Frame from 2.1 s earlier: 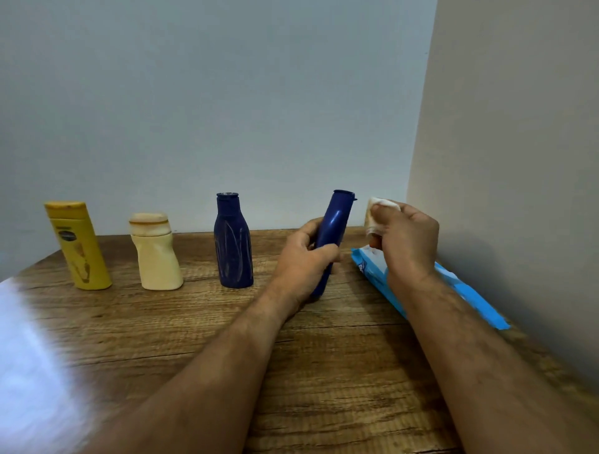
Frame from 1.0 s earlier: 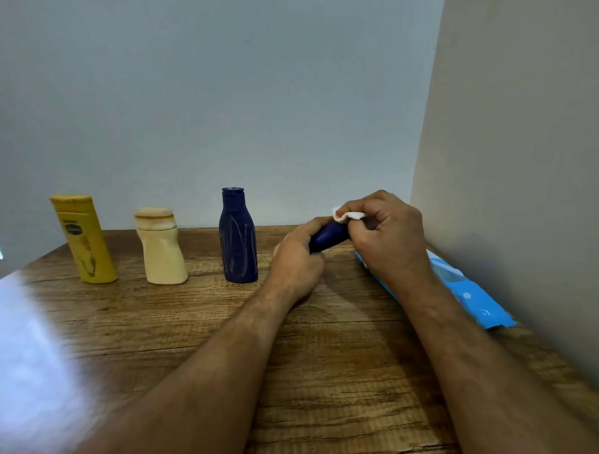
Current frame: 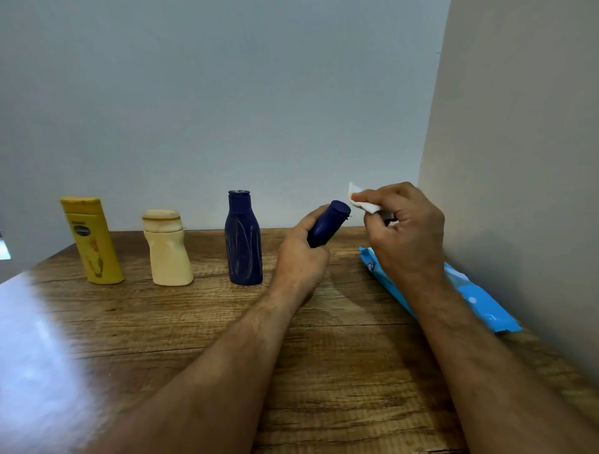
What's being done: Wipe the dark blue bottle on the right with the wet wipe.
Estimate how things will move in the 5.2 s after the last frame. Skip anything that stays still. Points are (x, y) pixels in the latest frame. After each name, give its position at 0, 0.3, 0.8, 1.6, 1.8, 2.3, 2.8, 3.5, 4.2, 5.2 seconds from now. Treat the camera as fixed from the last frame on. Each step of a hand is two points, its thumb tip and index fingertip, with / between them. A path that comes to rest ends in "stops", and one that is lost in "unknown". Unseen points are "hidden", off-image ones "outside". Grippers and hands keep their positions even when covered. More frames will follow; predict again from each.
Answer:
dark blue bottle: (323, 230) (329, 232) (330, 225) (333, 230) (337, 226) (320, 220) (316, 235) (324, 237) (321, 217) (325, 227)
white wet wipe: (361, 199) (357, 203) (359, 207) (362, 219) (367, 219) (351, 214) (329, 226) (331, 219) (346, 215) (351, 216)
left hand: (323, 256)/(328, 208) (339, 252)/(333, 201) (347, 236)/(338, 190) (313, 214)/(330, 211) (317, 224)/(332, 218) (338, 229)/(333, 207) (334, 243)/(334, 214) (331, 241)/(337, 216) (336, 230)/(338, 205) (337, 252)/(317, 192)
right hand: (374, 209)/(357, 192) (375, 217)/(355, 202) (367, 218)/(355, 199) (359, 214)/(353, 212) (361, 215)/(357, 210) (348, 212)/(342, 204) (330, 237)/(320, 221) (334, 226)/(326, 211) (352, 219)/(344, 206) (349, 215)/(338, 210)

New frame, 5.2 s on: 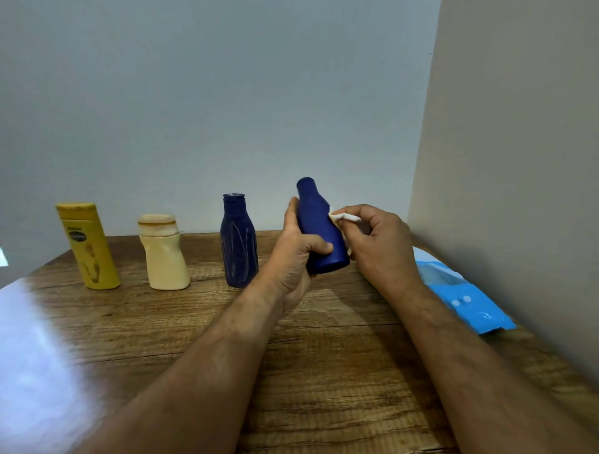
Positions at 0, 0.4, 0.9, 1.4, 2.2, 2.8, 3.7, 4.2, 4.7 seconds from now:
dark blue bottle: (319, 228) (325, 229) (321, 235) (333, 246) (325, 244) (326, 230) (329, 237) (322, 228) (327, 232)
white wet wipe: (344, 217) (333, 219) (342, 217) (354, 204) (333, 233) (358, 199) (361, 207) (363, 210) (358, 218)
left hand: (331, 253)/(311, 194) (311, 224)/(325, 196) (302, 205)/(327, 202) (333, 228)/(340, 204) (358, 251)/(324, 210) (336, 249)/(323, 204) (353, 238)/(322, 199) (341, 238)/(299, 212) (345, 257)/(307, 230)
right hand: (343, 216)/(332, 212) (332, 223)/(327, 217) (342, 218)/(333, 213) (354, 203)/(349, 195) (332, 234)/(323, 229) (372, 210)/(355, 193) (370, 207)/(360, 196) (369, 210)/(359, 201) (367, 219)/(355, 208)

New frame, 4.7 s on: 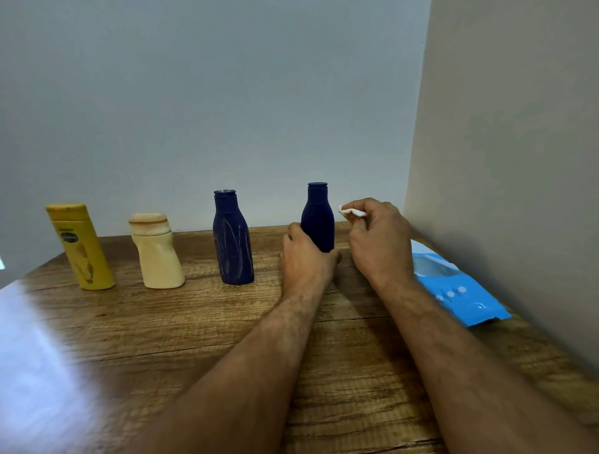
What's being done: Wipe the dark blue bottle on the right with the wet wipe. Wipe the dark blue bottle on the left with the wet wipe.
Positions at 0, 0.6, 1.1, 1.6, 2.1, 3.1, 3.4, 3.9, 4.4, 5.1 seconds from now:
dark blue bottle: (318, 226) (317, 227) (292, 214) stops
dark blue bottle: (232, 240) (232, 240) (232, 240) (232, 240) (229, 226) (242, 245) (238, 242) (248, 248) (238, 242) (243, 245)
white wet wipe: (351, 212) (352, 216) (336, 220) (267, 210) (273, 237) (268, 223) (259, 225) (266, 216) (252, 244) (260, 232)
left hand: (340, 251)/(302, 225) (345, 255)/(303, 228) (327, 271)/(288, 241) (240, 226)/(207, 194) (266, 233)/(206, 197) (226, 207)/(263, 228) (227, 207)/(254, 223) (240, 212)/(263, 226) (218, 209)/(249, 223) (228, 222)/(255, 226)
right hand: (360, 212)/(348, 202) (353, 213)/(345, 211) (335, 219)/(327, 214) (270, 210)/(258, 203) (266, 234)/(267, 229) (269, 226)/(258, 206) (260, 226)/(250, 207) (266, 221)/(257, 206) (251, 246)/(240, 242) (258, 234)/(248, 228)

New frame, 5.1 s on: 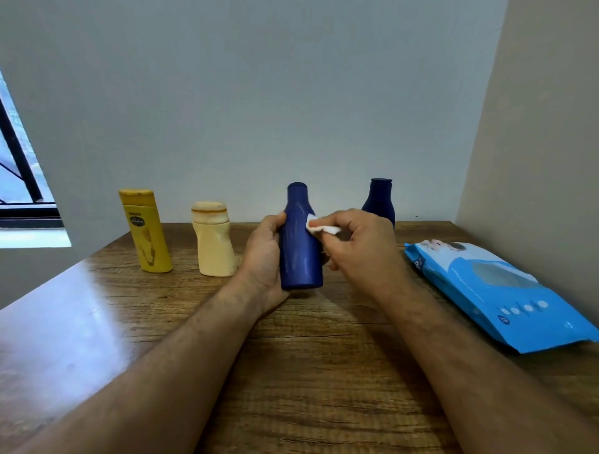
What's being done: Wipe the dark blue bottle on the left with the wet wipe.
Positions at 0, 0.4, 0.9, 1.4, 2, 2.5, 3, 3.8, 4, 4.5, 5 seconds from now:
dark blue bottle: (299, 239) (294, 236) (302, 232) (311, 242) (313, 244) (307, 241) (293, 232) (305, 242) (303, 237) (314, 238) (315, 237)
white wet wipe: (320, 227) (316, 257) (319, 243) (327, 223) (326, 218) (318, 225) (297, 260) (315, 224) (307, 249) (335, 206) (337, 202)
left hand: (286, 215)/(311, 221) (283, 209)/(302, 219) (289, 205)/(304, 207) (300, 208)/(321, 213) (304, 214)/(326, 218) (298, 212)/(320, 208) (282, 209)/(297, 197) (302, 208)/(316, 201) (294, 206)/(315, 200) (323, 252)/(324, 192) (331, 258)/(321, 189)
right hand: (317, 229)/(308, 222) (306, 258)/(306, 262) (313, 247)/(306, 246) (320, 225)/(315, 222) (322, 218)/(316, 210) (314, 226)/(307, 217) (296, 263)/(284, 259) (313, 226)/(301, 216) (304, 254)/(292, 246) (335, 209)/(327, 197) (339, 210)/(332, 196)

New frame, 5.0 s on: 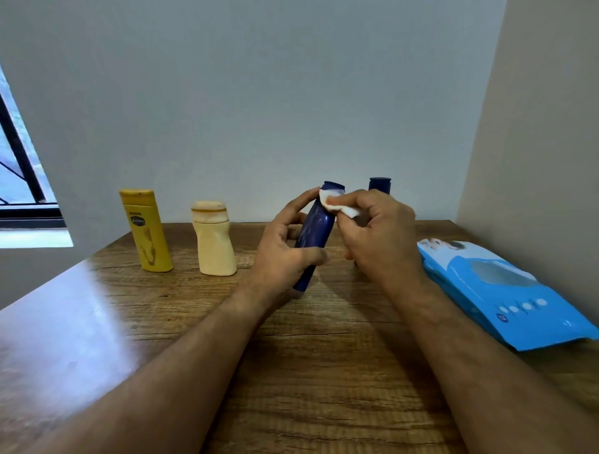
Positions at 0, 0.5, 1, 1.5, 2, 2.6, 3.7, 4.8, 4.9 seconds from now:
dark blue bottle: (314, 236) (319, 239) (309, 239) (310, 240) (302, 232) (302, 239) (294, 228) (310, 234) (296, 225)
white wet wipe: (336, 201) (347, 198) (346, 200) (341, 197) (326, 213) (320, 213) (297, 246) (320, 211) (302, 231)
left hand: (330, 257)/(320, 189) (330, 264)/(329, 193) (304, 246)/(328, 201) (306, 253)/(330, 204) (295, 234)/(322, 201) (292, 226)/(308, 210) (283, 212)/(308, 212) (296, 213)/(319, 216) (278, 208)/(304, 211)
right hand: (338, 209)/(331, 196) (346, 200)/(341, 187) (343, 204)/(339, 190) (340, 204)/(338, 190) (328, 218)/(319, 208) (321, 217)/(313, 204) (296, 251)/(283, 240) (329, 218)/(317, 200) (312, 237)/(297, 224)

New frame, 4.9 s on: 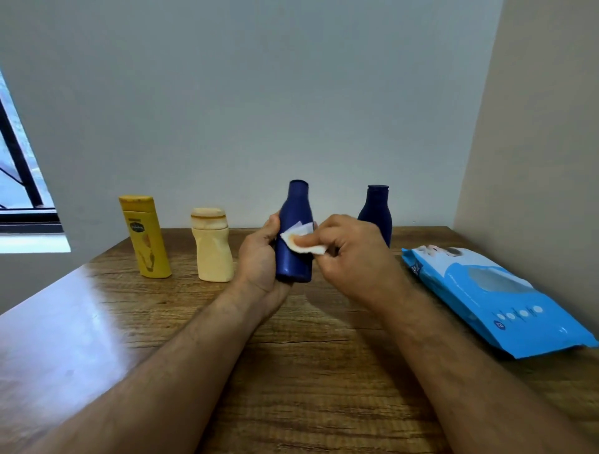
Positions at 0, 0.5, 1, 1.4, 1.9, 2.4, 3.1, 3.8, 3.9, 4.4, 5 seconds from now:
dark blue bottle: (295, 232) (315, 242) (313, 242) (280, 230) (307, 240) (311, 243) (309, 247) (319, 242) (318, 239) (317, 227) (306, 237)
white wet wipe: (300, 239) (324, 207) (321, 206) (294, 251) (320, 214) (332, 208) (331, 209) (341, 202) (333, 203) (346, 202) (332, 203)
left hand: (277, 216)/(303, 218) (300, 221)/(324, 220) (298, 220)/(321, 216) (261, 215)/(283, 213) (297, 216)/(315, 214) (295, 222)/(316, 228) (320, 225)/(324, 229) (333, 255)/(327, 220) (342, 259)/(317, 206) (347, 249)/(312, 192) (304, 253)/(325, 222)
right hand: (310, 245)/(295, 232) (333, 216)/(328, 196) (327, 216)/(322, 195) (296, 260)/(282, 247) (322, 223)/(312, 204) (339, 215)/(329, 196) (339, 217)/(328, 201) (347, 209)/(340, 189) (341, 214)/(332, 191) (349, 204)/(343, 186) (334, 209)/(329, 189)

